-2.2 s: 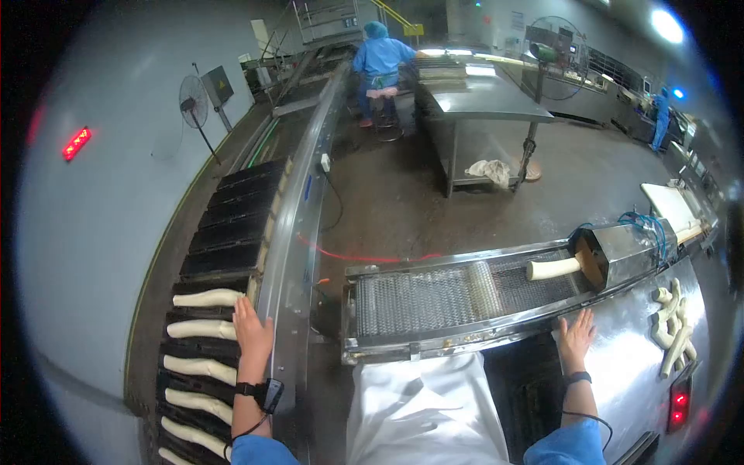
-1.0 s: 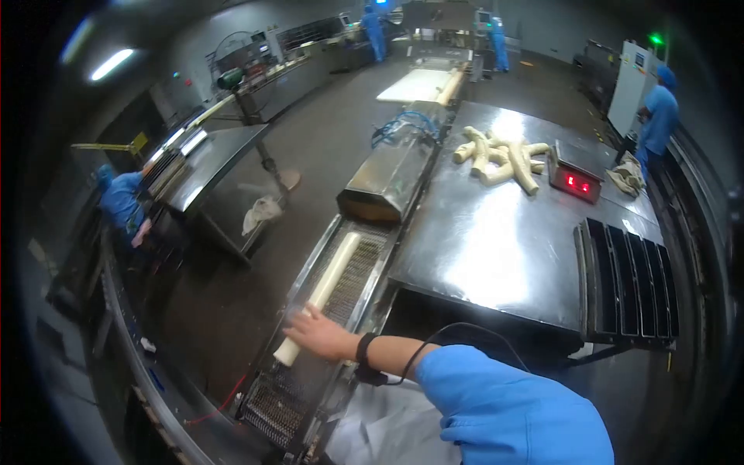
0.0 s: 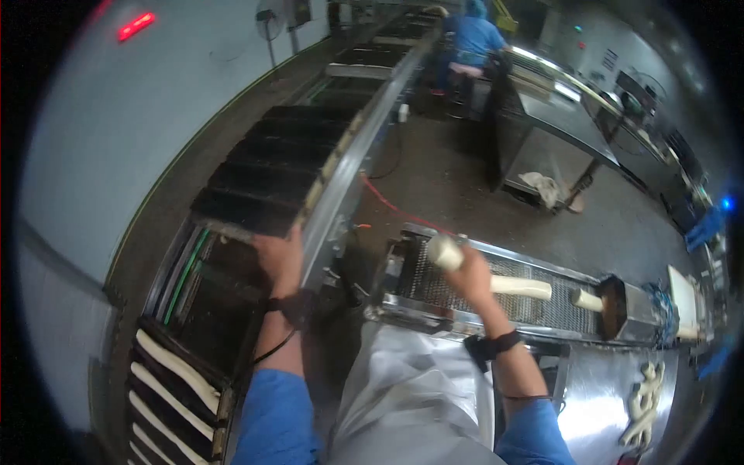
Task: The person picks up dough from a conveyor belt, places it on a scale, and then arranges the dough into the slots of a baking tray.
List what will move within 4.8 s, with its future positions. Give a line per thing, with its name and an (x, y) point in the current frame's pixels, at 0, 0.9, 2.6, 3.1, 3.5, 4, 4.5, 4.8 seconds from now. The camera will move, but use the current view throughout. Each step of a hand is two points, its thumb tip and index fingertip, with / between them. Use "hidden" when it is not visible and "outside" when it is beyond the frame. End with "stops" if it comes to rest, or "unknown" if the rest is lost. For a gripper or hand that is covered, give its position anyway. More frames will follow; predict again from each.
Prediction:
pale dough log: (471, 270) (255, 217) stops
pale dough log: (587, 301) (575, 300) hidden hidden hidden (281, 182) stops
pale dough log: hidden hidden (639, 316) (639, 316) (598, 279) (549, 243) (314, 135) (294, 152)
black five-slot baking tray: (273, 169) (278, 163) hidden hidden hidden (281, 163) (277, 162) (285, 159)
right hand: (446, 267)/(458, 252) (529, 289)/(539, 265) unknown

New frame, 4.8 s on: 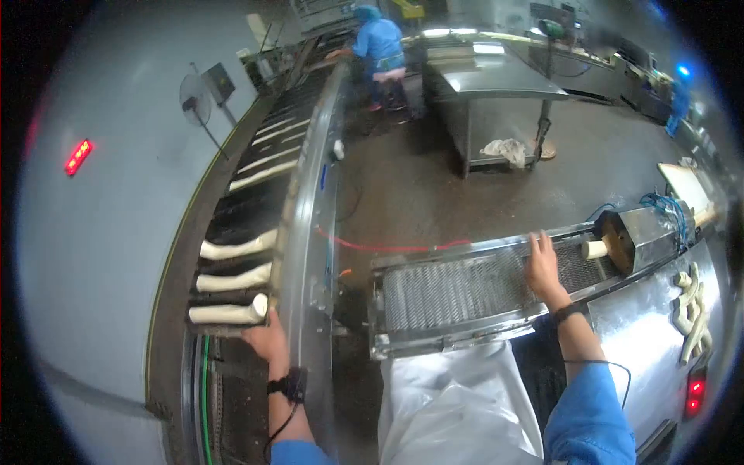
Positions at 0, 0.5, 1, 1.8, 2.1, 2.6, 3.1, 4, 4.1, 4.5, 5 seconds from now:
pale dough log: (238, 246) (238, 246) (238, 246) (238, 246) (238, 246) (238, 246) (238, 246) (135, 289) (159, 294) (174, 269) (174, 269)
pale dough log: (594, 249) (594, 249) (573, 260) (217, 222) stops
pale dough log: hidden hidden hidden hidden hidden (608, 239) (596, 235) (307, 127) (225, 195) stops
black five-slot baking tray: (242, 250) (245, 246) (236, 250) (230, 256) (237, 252) (226, 268) (177, 276) stops
left hand: (272, 310)/(242, 329) (271, 309)/(246, 330) (271, 309)/(238, 331) (268, 310)/(239, 331) (268, 310)/(241, 332) (246, 352)/(223, 356) (248, 319)/(215, 297) (219, 265)/(155, 277) (224, 272)/(176, 290) (250, 220)/(215, 214) (256, 209)/(247, 175)
right hand: (534, 261)/(534, 233) (565, 263)/(563, 245) (553, 264)/(557, 257) (490, 224)/(492, 186) (576, 280)/(591, 267) (588, 261)/(591, 234) (588, 241)/(588, 231) outside (607, 49)/(511, 22) (523, 146)/(495, 139) (535, 139)/(524, 139)

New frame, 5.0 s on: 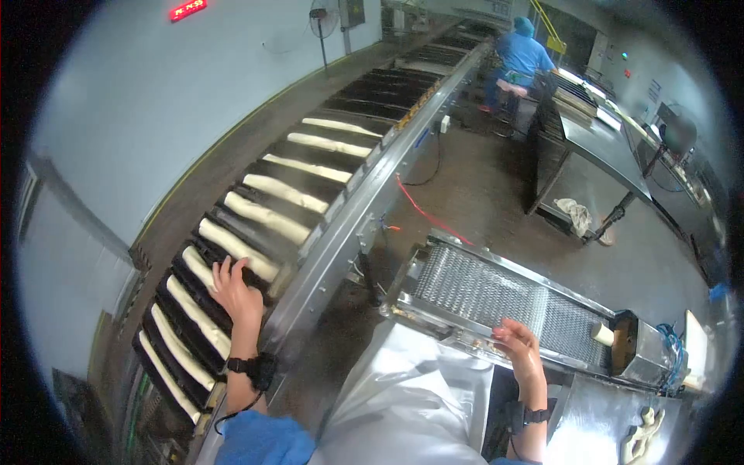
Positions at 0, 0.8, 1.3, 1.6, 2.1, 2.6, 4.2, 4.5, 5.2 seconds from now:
pale dough log: (602, 335) (602, 335) (602, 335) (602, 335) (579, 257) (614, 368) (629, 415) stops
black five-slot baking tray: hidden hidden hidden hidden hidden (360, 160) (294, 226) (298, 216) (590, 368)
left hand: (244, 291)/(243, 263) (400, 154)/(399, 135) (404, 150)/(394, 151) (395, 162)/(386, 163) (372, 194)/(362, 198) (341, 231)/(334, 235) (256, 314)/(249, 320) (255, 320)/(254, 321) (519, 265)/(523, 254)
right hand: (505, 337)/(503, 322) (547, 293)/(569, 285) (556, 279)/(573, 267) (557, 280)/(572, 263) (514, 243)/(518, 234) (611, 403)/(616, 406) (369, 184)/(370, 182) (365, 165)/(365, 165) outside

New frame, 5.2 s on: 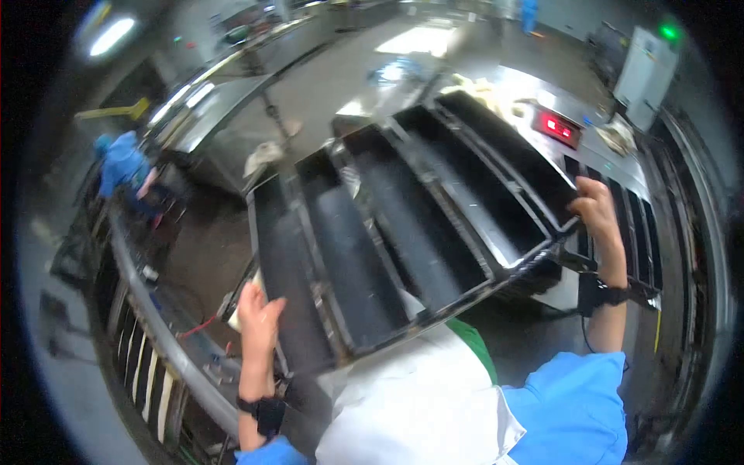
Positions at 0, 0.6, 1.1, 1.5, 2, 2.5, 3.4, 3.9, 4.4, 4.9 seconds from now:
pale dough log: (483, 143) (483, 143) (483, 143) (483, 143) (480, 142) (463, 142) (418, 191) (201, 243) (164, 350) (164, 350)
pale dough log: (269, 258) (269, 258) (247, 302) (228, 327) (281, 210) (270, 240) (157, 309) (172, 363) (172, 363) (196, 398)
pale dough log: hidden (321, 179) (321, 179) (321, 179) (321, 179) (280, 250) (142, 319) (172, 380) (188, 399) outside
pale dough log: hidden hidden hidden hidden (349, 165) (349, 165) (349, 165) (349, 165) (349, 165) (304, 224)
black five-slot baking tray: (407, 227) (609, 239) (613, 216) (609, 215) (609, 215) (609, 215) hidden hidden hidden hidden
left hand: (281, 301)/(269, 294) (508, 226)/(504, 215) (250, 322)/(228, 316) (228, 330)/(231, 329) (274, 246)/(268, 227) (276, 269)/(261, 263) (138, 321)/(141, 312) (188, 354)/(183, 357) (194, 388)/(195, 402) (202, 381)/(202, 386)
right hand: (574, 205)/(581, 201) (654, 281)/(656, 289) (575, 227)/(585, 212) (547, 209)/(555, 182) (485, 165)/(485, 139) (487, 159)/(494, 150) (418, 186)/(420, 189) (190, 246)/(191, 241) (225, 284)/(216, 280) (264, 277)/(261, 268)

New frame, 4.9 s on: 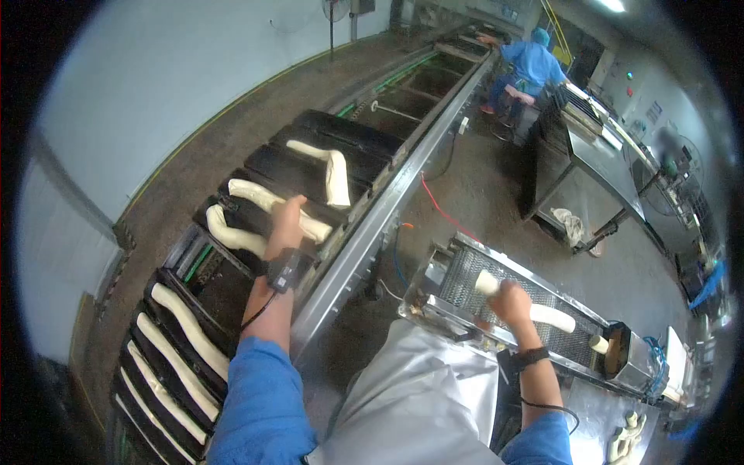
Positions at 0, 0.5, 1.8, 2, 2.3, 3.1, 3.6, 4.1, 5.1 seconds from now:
pale dough log: (331, 165) (306, 195) (213, 300) (202, 313) (182, 328) (165, 369) hidden hidden hidden
pale dough log: (277, 207) (184, 349) (184, 349) (184, 349) (184, 349) hidden hidden hidden hidden
pale dough log: (525, 305) (390, 126) (261, 253) (261, 253) (261, 253) (222, 318) (201, 370) hidden hidden
pale dough log: (599, 344) (599, 344) (556, 298) (423, 303) (213, 349) (213, 349) (213, 349) hidden hidden
pale dough log: hidden hidden hidden hidden hidden (582, 338) (579, 338) (571, 407) (604, 436)
left hand: (305, 201)/(296, 195) (324, 211)/(296, 199) (240, 315)/(230, 300) (217, 303)/(202, 297) (191, 311)/(177, 313) (226, 332)/(216, 311) (336, 296)/(350, 284) (387, 252)/(395, 239) (409, 254)/(414, 239)
right hand: (491, 299)/(502, 292) (516, 158)/(515, 114) (575, 273)/(576, 256) (551, 336)/(524, 224) (507, 378)/(472, 267) (542, 333)/(557, 316) (547, 336)/(555, 325) (541, 464)/outside (570, 408)/(582, 411)

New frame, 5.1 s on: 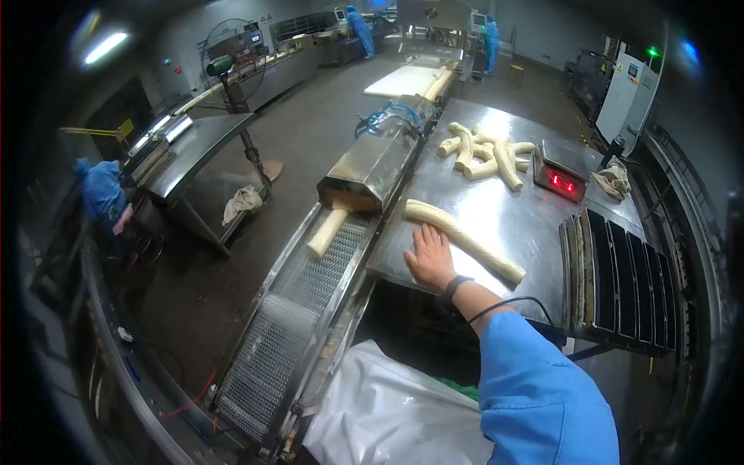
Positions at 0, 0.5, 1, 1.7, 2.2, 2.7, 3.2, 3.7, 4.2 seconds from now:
pale dough log: (465, 238) (465, 238) (465, 238) (465, 238) (465, 238) (465, 238) (420, 260) (136, 463) outside
pale dough log: (328, 230) (328, 230) (290, 296) (265, 343) (328, 269) (448, 215) (423, 252) (112, 452) outside

